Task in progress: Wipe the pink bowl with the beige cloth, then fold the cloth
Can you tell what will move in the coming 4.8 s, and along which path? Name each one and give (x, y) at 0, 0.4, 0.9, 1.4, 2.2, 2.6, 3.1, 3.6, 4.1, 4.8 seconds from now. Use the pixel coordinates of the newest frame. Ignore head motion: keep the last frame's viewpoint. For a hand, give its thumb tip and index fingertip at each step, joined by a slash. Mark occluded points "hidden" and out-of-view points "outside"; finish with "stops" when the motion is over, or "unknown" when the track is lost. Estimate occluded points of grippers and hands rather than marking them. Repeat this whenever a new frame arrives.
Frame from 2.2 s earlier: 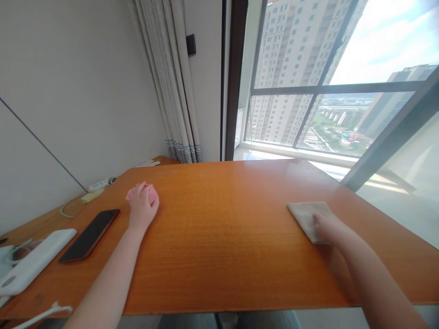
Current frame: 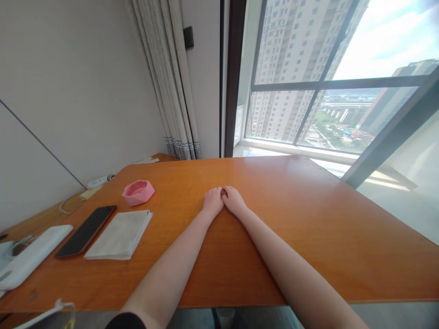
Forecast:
pink bowl: (139, 192) (139, 192) (139, 192) (139, 192) (139, 192) (139, 191) (206, 184) (220, 192) (220, 193) (223, 191)
left hand: (222, 193)/(224, 194) (223, 193)/(224, 194) (222, 194)/(224, 195) (222, 194)/(223, 196) (167, 182)/(161, 175) (155, 191)/(144, 186) (211, 195)/(208, 194) (224, 205)/(225, 202) (133, 214)/(135, 210) (114, 239)/(104, 246)
right hand: (225, 194)/(221, 195) (225, 194)/(220, 194) (225, 195)/(221, 194) (225, 195)/(221, 194) (225, 195)/(219, 192) (225, 195)/(219, 192) (226, 184)/(226, 178) (229, 186)/(225, 183) (231, 186)/(226, 183) (241, 181)/(239, 176)

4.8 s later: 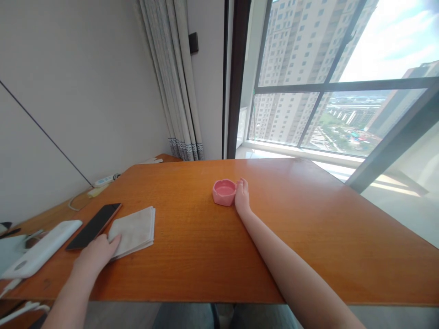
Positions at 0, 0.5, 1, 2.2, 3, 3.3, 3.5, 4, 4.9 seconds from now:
pink bowl: (224, 192) (224, 192) (224, 192) hidden (215, 186) (214, 184) (216, 184) stops
beige cloth: (132, 231) (204, 184) (246, 170) (223, 189) stops
left hand: (120, 235)/(111, 241) (194, 179)/(189, 176) (207, 184)/(206, 186) unknown

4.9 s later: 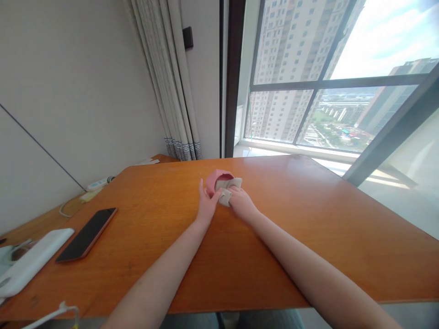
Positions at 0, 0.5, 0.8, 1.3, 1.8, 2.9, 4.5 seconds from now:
pink bowl: (218, 182) (217, 184) (215, 184) (215, 184) (215, 183) (208, 188) hidden
left hand: (221, 191)/(206, 179) (217, 189)/(206, 178) (216, 188)/(208, 183) (219, 189)/(207, 181) (218, 189)/(206, 180) (211, 184)/(210, 177) unknown
right hand: (225, 199)/(221, 199) (225, 197)/(224, 199) (223, 199)/(220, 199) (224, 200)/(219, 198) (224, 200)/(219, 200) (221, 202)/(214, 188) (233, 191)/(229, 182)

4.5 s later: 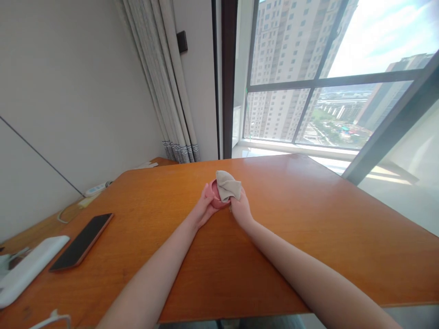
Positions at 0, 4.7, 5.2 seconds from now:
beige cloth: (228, 186) (236, 184) (237, 180)
right hand: (229, 194)/(225, 184) (235, 186)/(230, 180) (234, 185)/(229, 182)

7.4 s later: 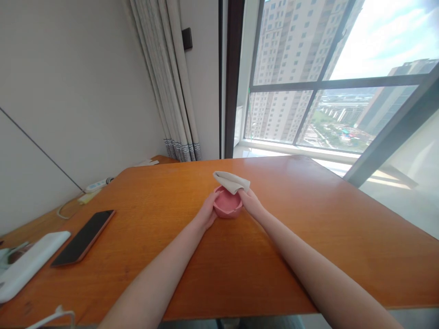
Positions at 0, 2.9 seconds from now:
beige cloth: (232, 182) (241, 193)

